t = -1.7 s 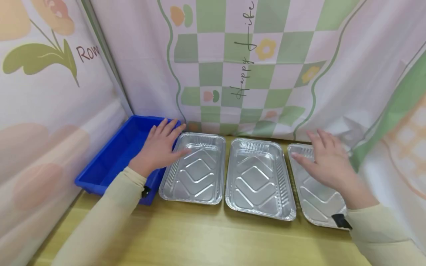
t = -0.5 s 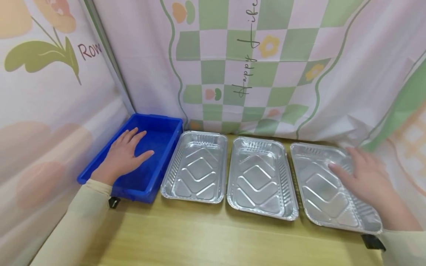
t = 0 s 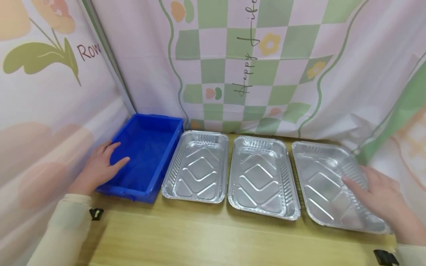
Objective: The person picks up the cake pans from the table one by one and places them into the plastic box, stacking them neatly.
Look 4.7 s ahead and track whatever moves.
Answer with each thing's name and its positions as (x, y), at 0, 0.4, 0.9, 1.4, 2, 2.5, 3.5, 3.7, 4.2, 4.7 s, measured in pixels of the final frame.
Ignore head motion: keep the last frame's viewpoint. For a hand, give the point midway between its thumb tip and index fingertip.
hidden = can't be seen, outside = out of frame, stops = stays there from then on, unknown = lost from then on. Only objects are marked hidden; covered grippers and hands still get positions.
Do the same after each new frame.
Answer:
aluminum foil cake pan: (334, 185) (334, 185) (334, 185) (334, 185) (332, 186) (332, 186) (330, 176) (328, 174) (315, 168) (301, 164)
left hand: (133, 151) (121, 158) (115, 163) (106, 169) (102, 171) (102, 170) unknown
right hand: (362, 171) (369, 184) (370, 190) (375, 199) (378, 210) (382, 210) (385, 202) (382, 200) (368, 192) (351, 186)

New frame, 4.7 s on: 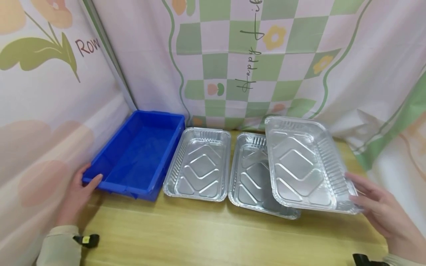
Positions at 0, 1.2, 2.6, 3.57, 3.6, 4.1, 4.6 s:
aluminum foil cake pan: (306, 163) (271, 160) (230, 150) (196, 149) (195, 149) (171, 144) (154, 141)
right hand: (357, 186) (319, 178) (274, 165) (240, 163) (239, 163) (215, 156) (195, 151)

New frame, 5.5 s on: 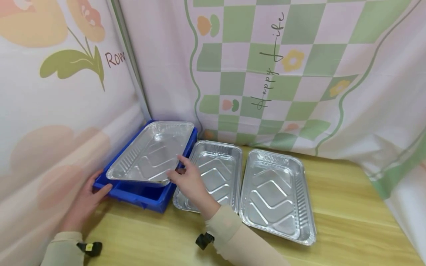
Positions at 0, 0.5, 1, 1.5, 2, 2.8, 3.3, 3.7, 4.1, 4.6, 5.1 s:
aluminum foil cake pan: (155, 153) (150, 161) (149, 163) (153, 164) stops
right hand: (181, 163) (175, 167) (174, 168) (180, 170) (194, 164) (250, 161) (290, 166) (317, 169) (325, 176) (327, 186) (318, 195)

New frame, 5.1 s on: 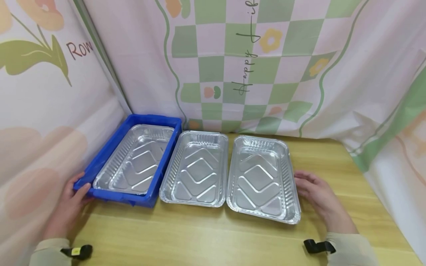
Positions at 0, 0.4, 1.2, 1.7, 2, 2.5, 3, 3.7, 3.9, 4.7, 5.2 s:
aluminum foil cake pan: (262, 178) (262, 178) (262, 178) (263, 176) (264, 175) (267, 172) (266, 167) (258, 160) (254, 157) (248, 157) (248, 157)
left hand: (97, 178) (97, 178) (97, 178) (97, 179) (96, 179) (97, 178) (97, 178) (97, 178) (97, 178) (115, 180) (131, 181)
right hand: (302, 177) (299, 178) (299, 180) (300, 178) (302, 176) (307, 174) (309, 169) (303, 160) (299, 159) (293, 158) (293, 157)

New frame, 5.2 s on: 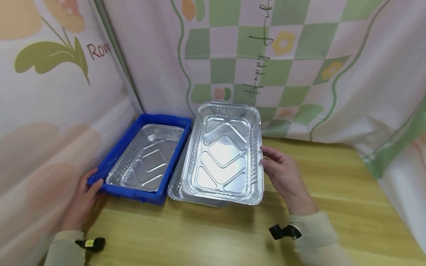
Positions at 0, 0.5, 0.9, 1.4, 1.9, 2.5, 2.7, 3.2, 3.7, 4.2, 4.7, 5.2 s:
aluminum foil cake pan: (224, 152) (203, 152) (186, 152) (166, 153) (157, 152) (147, 155) stops
right hand: (267, 155) (245, 155) (227, 155) (206, 154) (196, 153) (184, 162) (182, 164) (180, 167) (203, 162) (222, 163) (241, 159) (246, 163)

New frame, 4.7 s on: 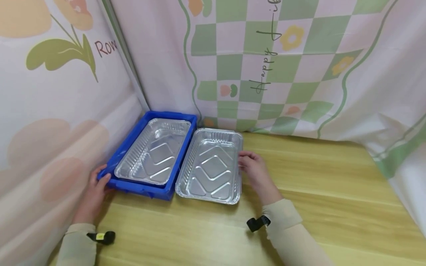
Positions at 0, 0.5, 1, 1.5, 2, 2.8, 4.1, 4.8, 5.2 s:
aluminum foil cake pan: (211, 166) (211, 166) (211, 166) (211, 165) (212, 164) (219, 158) (206, 143) (185, 147) (174, 148)
right hand: (248, 157) (253, 161) (248, 165) (248, 165) (248, 165) (256, 159) (246, 144) (225, 147) (215, 148)

